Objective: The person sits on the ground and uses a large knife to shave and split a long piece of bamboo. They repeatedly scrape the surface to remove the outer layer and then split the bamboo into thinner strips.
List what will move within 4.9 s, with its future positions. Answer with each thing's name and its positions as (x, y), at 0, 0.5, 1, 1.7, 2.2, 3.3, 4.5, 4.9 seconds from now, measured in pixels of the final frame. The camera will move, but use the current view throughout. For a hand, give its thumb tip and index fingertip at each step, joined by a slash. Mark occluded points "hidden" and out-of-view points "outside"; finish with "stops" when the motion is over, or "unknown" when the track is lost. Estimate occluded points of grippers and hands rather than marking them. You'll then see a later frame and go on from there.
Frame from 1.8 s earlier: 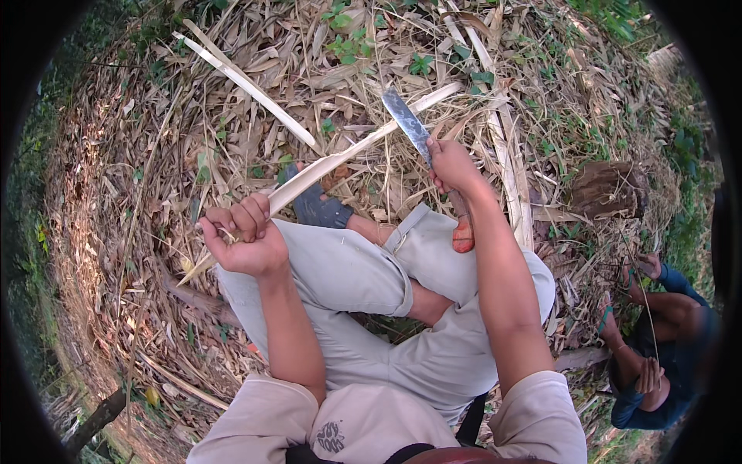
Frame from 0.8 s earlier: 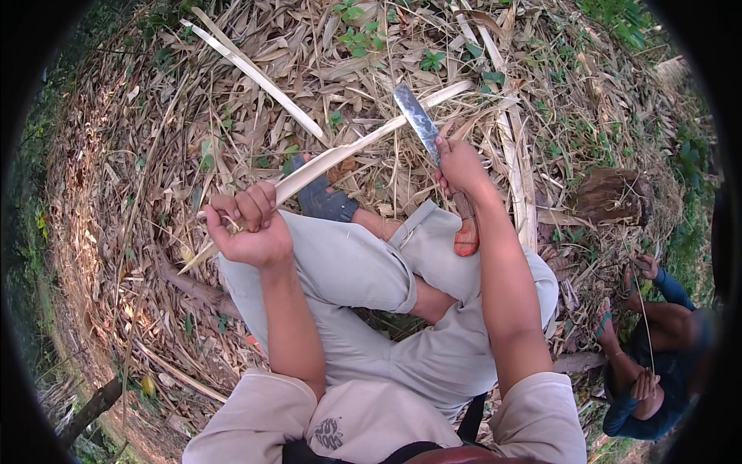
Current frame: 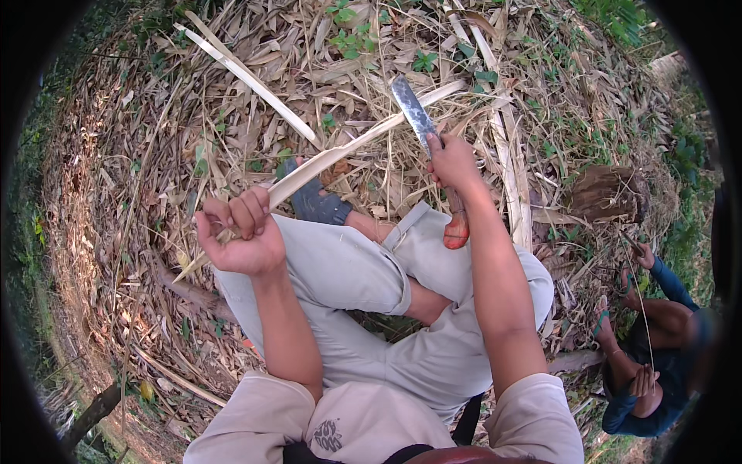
large knife with orange-tipped handle: (430, 145) (428, 154) (429, 166) (435, 151) (413, 166) (410, 166) (401, 167) (376, 175)
long carved bamboo strip: (330, 157) (329, 166) (327, 172) (330, 160) (328, 161) (325, 162) (325, 166) (321, 167)
left hand: (193, 214)/(225, 226) (203, 210)/(232, 223) (201, 213)/(228, 224) (202, 213)/(227, 227) (205, 210)/(229, 222) (205, 210)/(229, 222) (210, 212)/(233, 222) (206, 217)/(234, 225)
right hand: (428, 136)/(429, 149) (423, 146)/(429, 167) (423, 157)/(431, 182) (431, 141)/(433, 160) (409, 154)/(412, 178) (404, 158)/(406, 179) (395, 162)/(397, 184) (377, 186)/(386, 182)

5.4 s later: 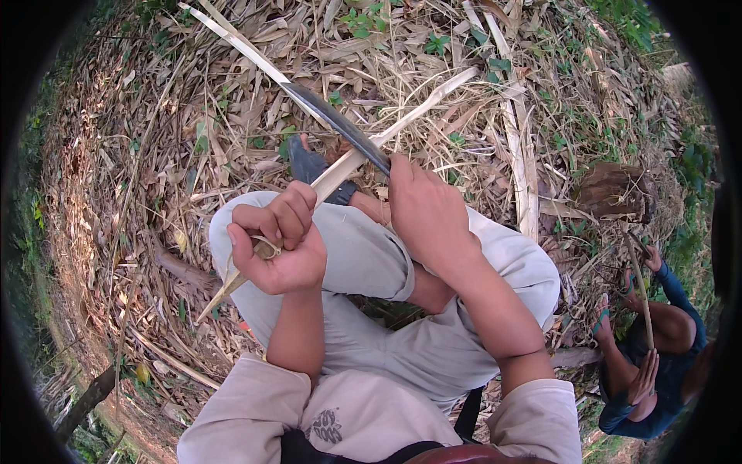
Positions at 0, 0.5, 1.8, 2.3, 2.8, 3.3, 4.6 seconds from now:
large knife with orange-tipped handle: (377, 159) (399, 164) (444, 145) (464, 159) (492, 130) (430, 135) (399, 180)
long carved bamboo strip: (352, 160) (387, 177) (397, 172) (403, 186) (420, 165) (430, 150) (379, 159)
left hand: (227, 229)/(268, 239) (285, 290)/(327, 287) (235, 333)/(241, 324) (43, 335)/(60, 358) (304, 181)/(318, 179) (427, 180)/(434, 195) (371, 210)/(374, 232)
right hand: (387, 185)/(400, 175) (411, 182)/(429, 187) (416, 133)/(427, 152) (433, 146)/(429, 170) (462, 118)/(452, 137) (453, 174)/(445, 175) (403, 198)/(440, 185)

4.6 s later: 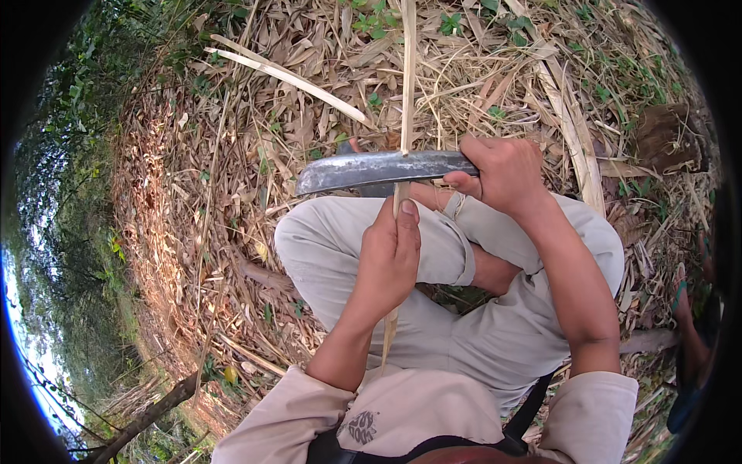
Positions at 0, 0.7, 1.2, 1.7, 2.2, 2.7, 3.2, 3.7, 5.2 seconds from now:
large knife with orange-tipped handle: (431, 165) (421, 168) (397, 197) (411, 181) (427, 177) (446, 125) (423, 161) (423, 143) (427, 158)
long carved bamboo strip: (405, 148) (408, 150) (401, 167) (408, 163) (419, 160) (392, 165) (409, 150) (399, 164) (410, 172)
left hand: (404, 197)/(415, 219) (414, 207)/(413, 216) (406, 212)/(405, 217) (406, 215)/(413, 230) (410, 210)/(418, 233) (384, 224)/(392, 245) (401, 223)/(407, 247) (388, 229)/(395, 251) (409, 244)/(414, 267)
right hand: (434, 181)/(476, 162) (422, 190)/(465, 172) (407, 211)/(448, 191) (414, 197)/(459, 175) (429, 194)/(468, 164) (450, 138)/(487, 130) (432, 156)/(470, 146) (435, 152)/(467, 154) (437, 149)/(455, 165)

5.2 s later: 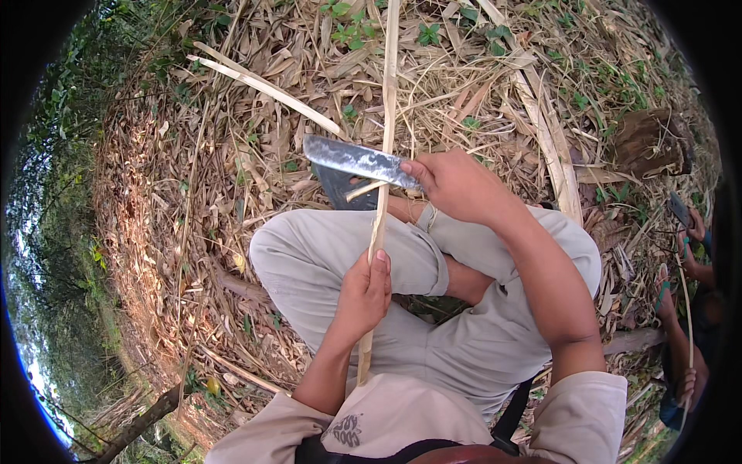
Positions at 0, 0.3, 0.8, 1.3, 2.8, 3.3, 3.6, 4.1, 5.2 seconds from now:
large knife with orange-tipped handle: (400, 172) (443, 112) (445, 106) (454, 106) (418, 123) (359, 184) (372, 217) (384, 227) (393, 225)
long carved bamboo strip: (384, 186) (397, 178) (398, 179) (401, 175) (372, 181) (370, 170) (384, 178) (395, 182) (391, 188)
left hand: (383, 256)/(388, 279) (388, 249)/(395, 273) (382, 249)/(388, 274) (380, 249)/(390, 276) (358, 217)/(378, 240) (374, 201)/(386, 210) (379, 217)/(391, 218) (393, 224)/(406, 229) (395, 229)/(406, 251)
right hand: (410, 163)/(429, 178) (447, 110)/(460, 136) (447, 105)/(464, 127) (428, 122)/(433, 127) (405, 153)/(419, 129) (397, 201)/(401, 178) (382, 245)/(421, 196) (382, 260)/(427, 197) (389, 257)/(422, 200)

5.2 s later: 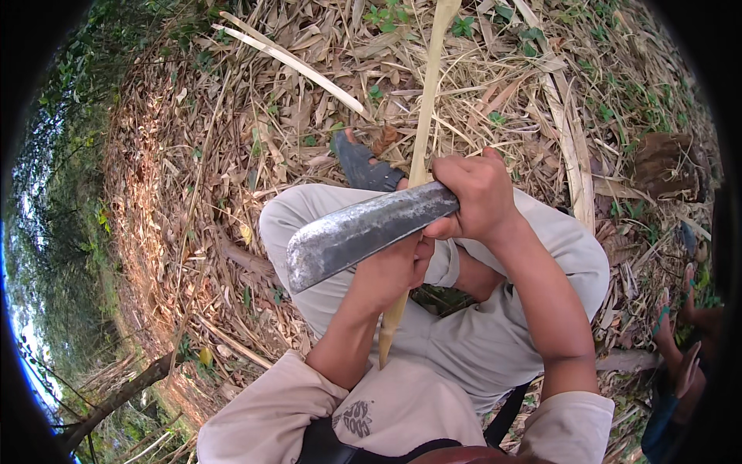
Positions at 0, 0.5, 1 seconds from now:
large knife with orange-tipped handle: (415, 206) (401, 205) (421, 176)
right hand: (408, 238)/(446, 185) (405, 232)/(449, 186) (414, 203)/(463, 165)

